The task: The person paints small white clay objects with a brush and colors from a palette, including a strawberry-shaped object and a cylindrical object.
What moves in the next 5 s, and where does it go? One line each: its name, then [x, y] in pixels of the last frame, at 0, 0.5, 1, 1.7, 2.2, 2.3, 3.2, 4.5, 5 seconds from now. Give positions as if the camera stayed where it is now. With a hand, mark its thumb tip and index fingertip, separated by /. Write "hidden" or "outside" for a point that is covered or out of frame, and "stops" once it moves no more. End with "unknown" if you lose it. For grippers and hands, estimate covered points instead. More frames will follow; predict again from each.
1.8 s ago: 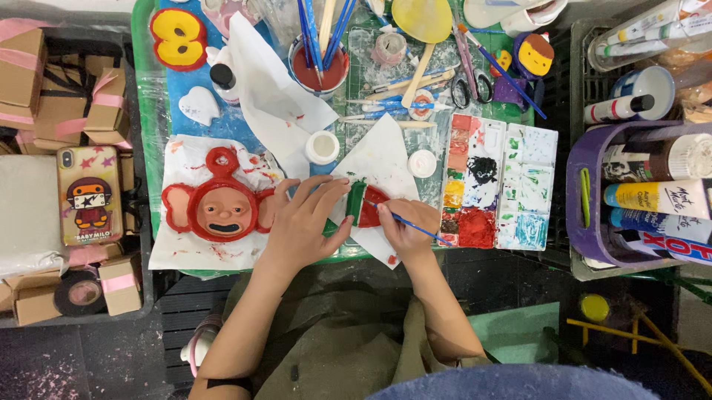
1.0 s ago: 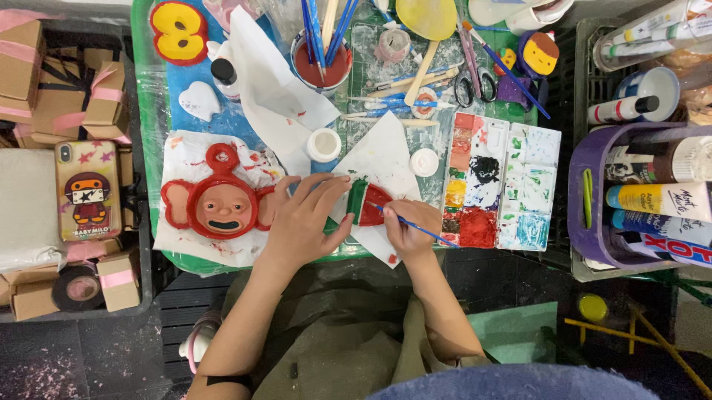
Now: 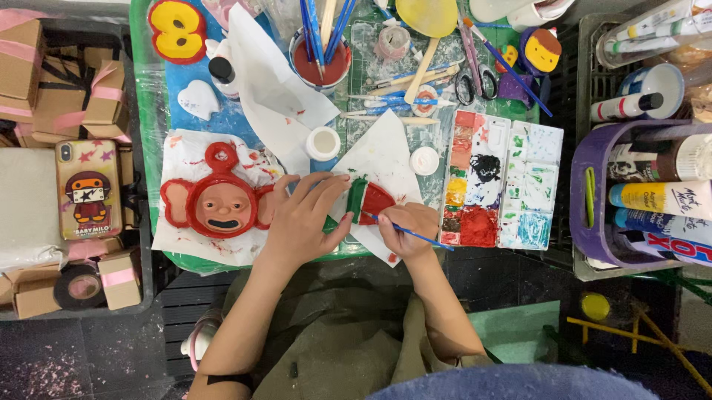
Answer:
thin blue paintbrush: [409, 231] [414, 230] [468, 188] [346, 133] [427, 185] [417, 184] [411, 181] [406, 209] [412, 209]
left hand: [348, 212]/[344, 183] [349, 213]/[345, 183] [338, 205]/[336, 187] [317, 210]/[322, 208] [322, 203]/[323, 195] stops
right hand: [382, 208]/[385, 215] [382, 208]/[386, 213] [449, 176]/[439, 180] [329, 142]/[336, 136] [416, 178]/[403, 182] [407, 180]/[397, 184] [403, 178]/[395, 180] [392, 195]/[391, 197] [396, 194]/[392, 199]

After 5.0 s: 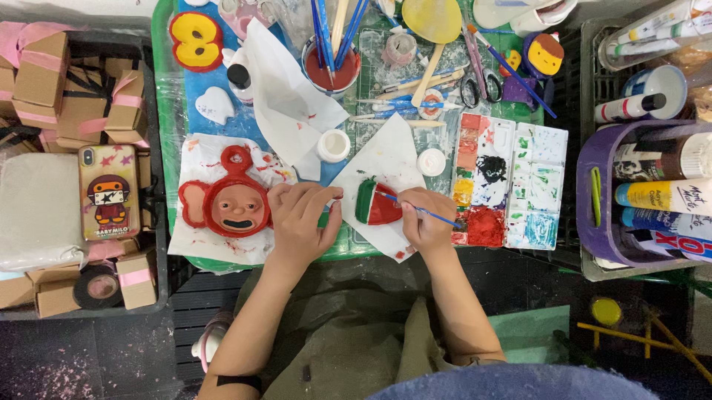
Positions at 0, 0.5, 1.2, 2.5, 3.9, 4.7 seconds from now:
thin blue paintbrush: [421, 210] [413, 215] [416, 215] [413, 131] [409, 179] [398, 167]
right hand: [405, 196]/[401, 200] [398, 204]/[397, 208] [400, 203]/[398, 207] [393, 131]/[395, 129] [397, 178]/[392, 187] [389, 169]/[385, 182]

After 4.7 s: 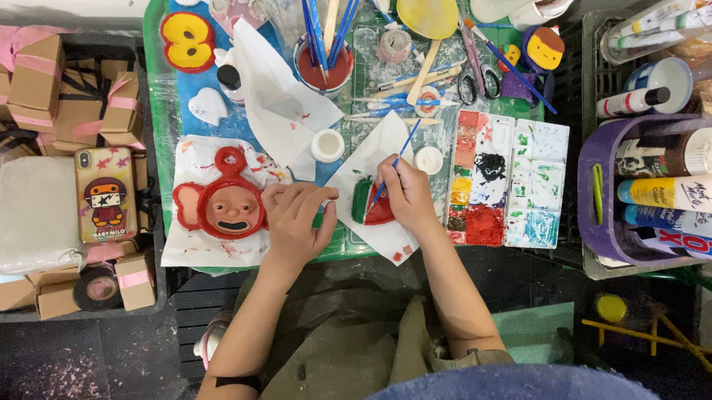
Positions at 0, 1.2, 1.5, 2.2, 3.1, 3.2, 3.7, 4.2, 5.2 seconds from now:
thin blue paintbrush: [395, 163] [401, 163] [417, 167] [414, 211] [408, 214] [410, 215] [410, 214] [416, 210] [409, 180]
right hand: [385, 166]/[382, 179] [393, 164]/[386, 176] [411, 164]/[402, 174] [391, 197]/[399, 196] [386, 197]/[394, 199] [389, 197]/[395, 200] [388, 198]/[394, 200] [401, 201]/[400, 208] [389, 179]/[392, 188]

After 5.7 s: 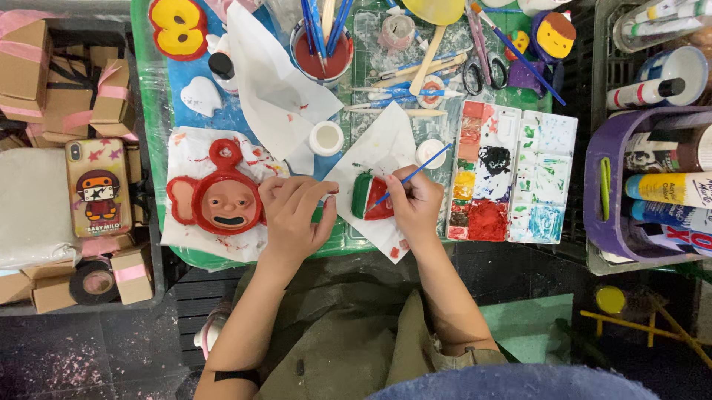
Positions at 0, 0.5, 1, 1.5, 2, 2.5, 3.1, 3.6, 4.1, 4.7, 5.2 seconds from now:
thin blue paintbrush: [408, 178] [467, 208] [451, 240] [440, 219] [495, 227] [368, 138] [426, 137] [437, 193] [406, 189] [400, 188] [400, 190]
white paper towel sheet with small red marks: [378, 181] [378, 181] [382, 184] [374, 188] [375, 196] stops
left hand: [330, 195]/[332, 187] [330, 196]/[331, 187] [328, 205]/[323, 182] [324, 220]/[321, 206] [328, 222]/[319, 212] [320, 195]/[315, 184] [320, 194]/[317, 185] [326, 199]/[334, 184] stops
right hand: [390, 175]/[391, 183] [457, 195]/[449, 187] [417, 238]/[429, 233] [421, 211]/[435, 214] [475, 201]/[470, 194] [346, 137]/[355, 136] [424, 127]/[411, 137] [444, 186]/[440, 188] [393, 183]/[387, 189] stops

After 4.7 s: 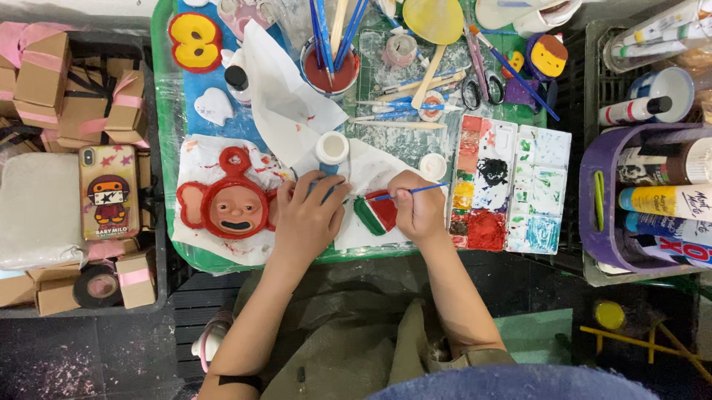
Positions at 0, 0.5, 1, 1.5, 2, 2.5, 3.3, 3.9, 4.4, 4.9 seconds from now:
thin blue paintbrush: [407, 191] [407, 192] [405, 189] [402, 184] [398, 182] [398, 187] [400, 190] [425, 219] [415, 221] [416, 221]
right hand: [400, 184]/[393, 189] [402, 184]/[395, 189] [403, 180]/[394, 187] [398, 174]/[390, 181] [395, 172]/[389, 181] [394, 176]/[388, 186] [396, 178]/[390, 187] [415, 215]/[410, 212] stops

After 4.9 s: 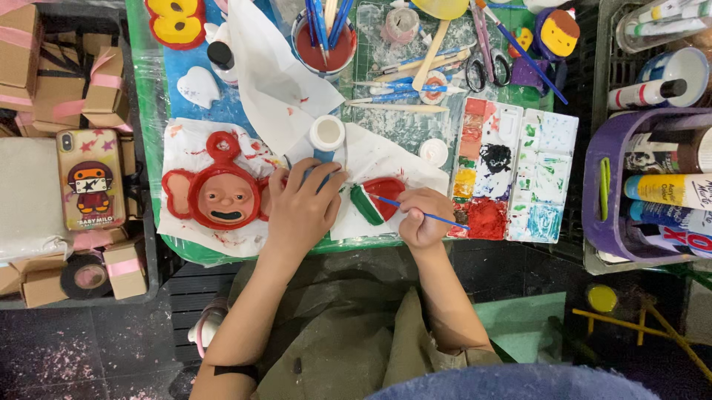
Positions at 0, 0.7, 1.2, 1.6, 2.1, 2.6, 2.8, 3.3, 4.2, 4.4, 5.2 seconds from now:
thin blue paintbrush: [417, 211] [425, 214] [430, 213] [433, 217] [434, 215] [437, 215] [431, 218] [438, 228] [427, 227] [429, 227] [426, 222]
right hand: [412, 205]/[406, 203] [421, 211]/[411, 207] [430, 209]/[419, 205] [433, 213]/[421, 210] [435, 212]/[423, 209] [438, 214]/[426, 209] [432, 214]/[420, 211] [439, 224]/[426, 222] [423, 222]/[414, 221] [423, 223]/[416, 221] [419, 217]/[412, 217]

